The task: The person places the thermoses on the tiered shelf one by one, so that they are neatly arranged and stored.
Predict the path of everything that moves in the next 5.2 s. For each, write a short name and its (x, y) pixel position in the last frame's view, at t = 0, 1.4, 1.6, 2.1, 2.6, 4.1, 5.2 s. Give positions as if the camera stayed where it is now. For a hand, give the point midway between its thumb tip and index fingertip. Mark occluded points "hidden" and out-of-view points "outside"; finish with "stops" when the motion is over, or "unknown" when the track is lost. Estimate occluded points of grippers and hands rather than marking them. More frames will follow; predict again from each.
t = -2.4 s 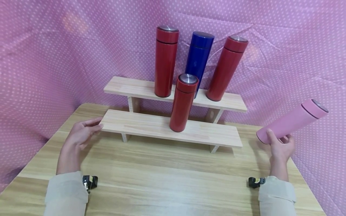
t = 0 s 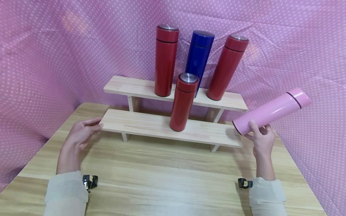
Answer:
pink thermos: (271, 112) (255, 110) (251, 109) (242, 108) (234, 107) (209, 106) (205, 106)
right hand: (250, 119) (235, 120) (231, 120) (224, 120) (217, 119) (201, 118) (198, 118)

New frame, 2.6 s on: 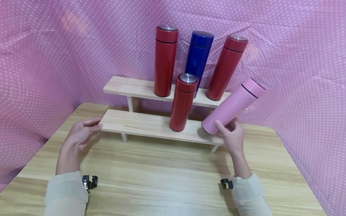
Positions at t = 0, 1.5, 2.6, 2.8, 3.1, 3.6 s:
pink thermos: (234, 106) (209, 106) (205, 106) (206, 106) (205, 106) hidden
right hand: (217, 119) (201, 118) stops

